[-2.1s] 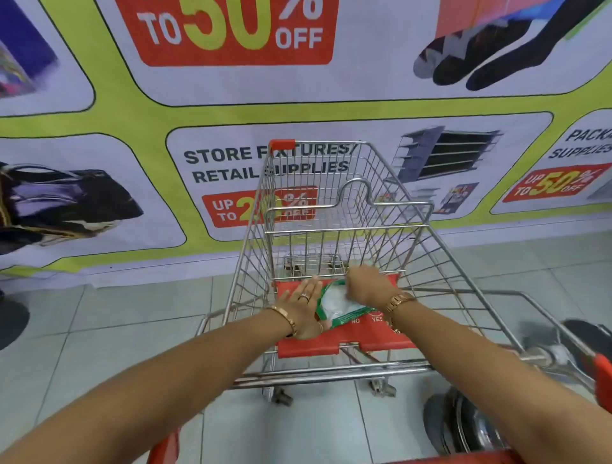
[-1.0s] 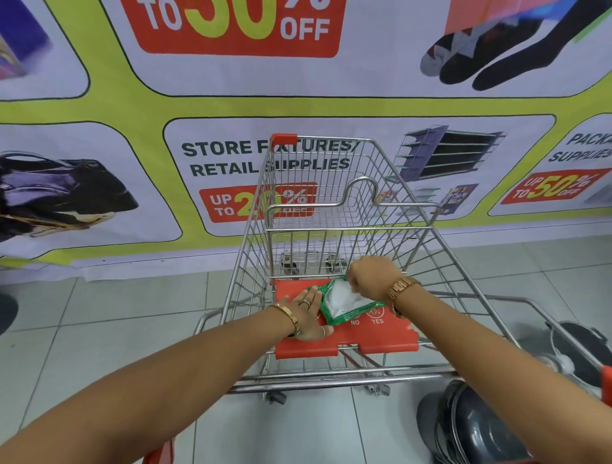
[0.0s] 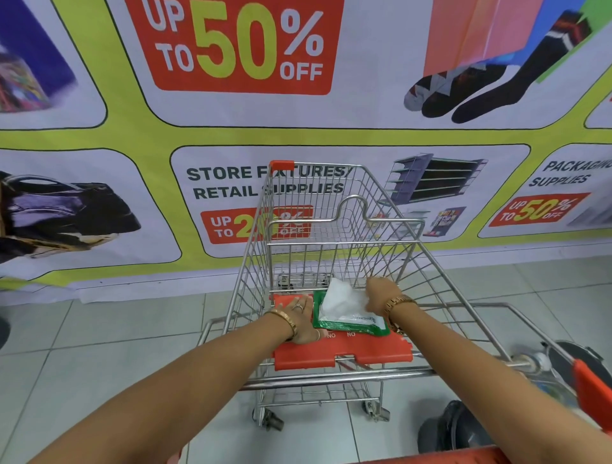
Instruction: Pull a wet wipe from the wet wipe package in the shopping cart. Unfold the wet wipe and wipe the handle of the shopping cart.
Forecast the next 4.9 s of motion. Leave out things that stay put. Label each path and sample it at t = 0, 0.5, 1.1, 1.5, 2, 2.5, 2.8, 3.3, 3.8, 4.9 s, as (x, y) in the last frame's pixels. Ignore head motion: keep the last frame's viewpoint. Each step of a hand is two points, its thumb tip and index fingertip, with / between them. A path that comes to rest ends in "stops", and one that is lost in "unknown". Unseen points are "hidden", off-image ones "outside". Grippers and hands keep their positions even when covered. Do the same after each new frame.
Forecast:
white wet wipe: (343, 299) (342, 298) (348, 288) (354, 290) (355, 293) (407, 283) (408, 272) (443, 282) (419, 288) (371, 235)
white wet wipe: hidden hidden hidden hidden hidden (318, 286) (336, 263) (361, 285) (365, 308) (352, 309)
left hand: (327, 331)/(310, 294) (329, 334)/(315, 295) (329, 322)/(314, 296) (349, 291)/(333, 286) (336, 258)/(325, 274) (316, 247)/(321, 244) (333, 237)/(336, 235) (330, 253)/(340, 258) (340, 318)/(352, 313) (360, 247)/(344, 261)
right hand: (369, 302)/(369, 292) (358, 304)/(371, 303) (356, 261)/(367, 270) (356, 241)/(378, 259) (366, 235)/(391, 264) (400, 237)/(429, 265) (420, 235)/(445, 264) (456, 245)/(474, 273) (429, 254)/(447, 280) (396, 207)/(395, 218)

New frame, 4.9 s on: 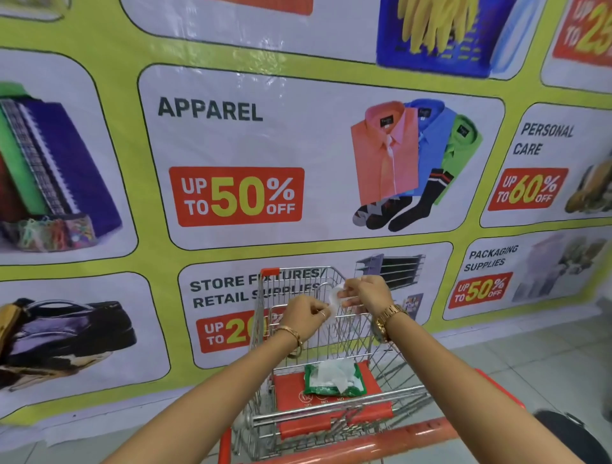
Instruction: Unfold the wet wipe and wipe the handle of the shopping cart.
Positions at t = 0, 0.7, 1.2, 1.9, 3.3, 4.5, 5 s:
white wet wipe: (336, 300) (336, 315) (347, 320) (358, 345) (374, 411) (360, 448) (390, 446)
left hand: (331, 308)/(323, 319) (327, 315)/(324, 315) (340, 314)/(339, 318) (336, 337)/(344, 344) (366, 411)/(349, 416) (300, 424)/(291, 401) (268, 407)/(238, 384)
right hand: (346, 283)/(346, 288) (359, 302)/(357, 296) (356, 313)/(356, 310) (370, 353)/(362, 334) (417, 346)/(423, 381) (423, 424)/(411, 389) (310, 440)/(337, 443)

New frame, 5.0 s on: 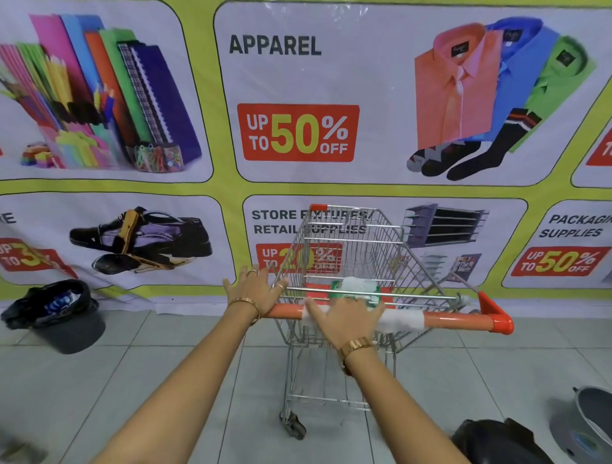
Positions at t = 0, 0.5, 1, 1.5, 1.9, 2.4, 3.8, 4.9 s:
white wet wipe: (375, 320) (373, 318) (373, 315) (399, 318) (414, 319) (362, 315) (411, 319) (449, 320)
left hand: (287, 279)/(270, 264) (284, 278)/(271, 262) (286, 280)/(274, 266) (286, 283)/(275, 269) (285, 283)/(275, 269) (288, 282)/(276, 264) (290, 279)/(276, 256) (345, 286)/(327, 255)
right hand: (311, 298)/(335, 314) (326, 295)/(333, 316) (326, 301)/(328, 328) (347, 305)/(349, 327) (380, 304)/(381, 318) (329, 299)/(334, 308) (386, 308)/(383, 311) (432, 312)/(429, 309)

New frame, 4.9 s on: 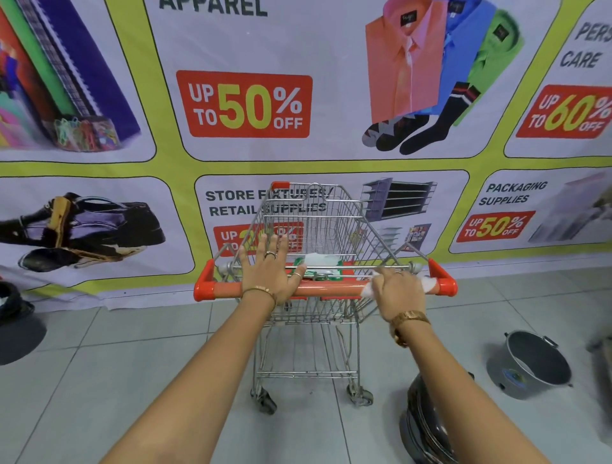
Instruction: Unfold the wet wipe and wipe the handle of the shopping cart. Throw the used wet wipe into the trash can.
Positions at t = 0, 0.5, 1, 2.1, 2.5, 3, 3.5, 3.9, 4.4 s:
white wet wipe: (402, 285) (388, 286) (380, 288) (400, 289) (366, 287) (326, 286) (446, 249) outside outside
left hand: (302, 261)/(283, 231) (298, 260)/(280, 231) (297, 262)/(279, 234) (297, 265)/(281, 238) (292, 260)/(278, 235) (288, 213)/(292, 219) (434, 230)/(443, 258) (575, 319)/(574, 322) (608, 345)/(608, 350)
right hand: (386, 279)/(384, 277) (366, 274)/(363, 272) (363, 273)/(359, 267) (379, 274)/(375, 270) (339, 267)/(343, 280) (301, 294)/(290, 286) (507, 232)/(503, 229) outside outside

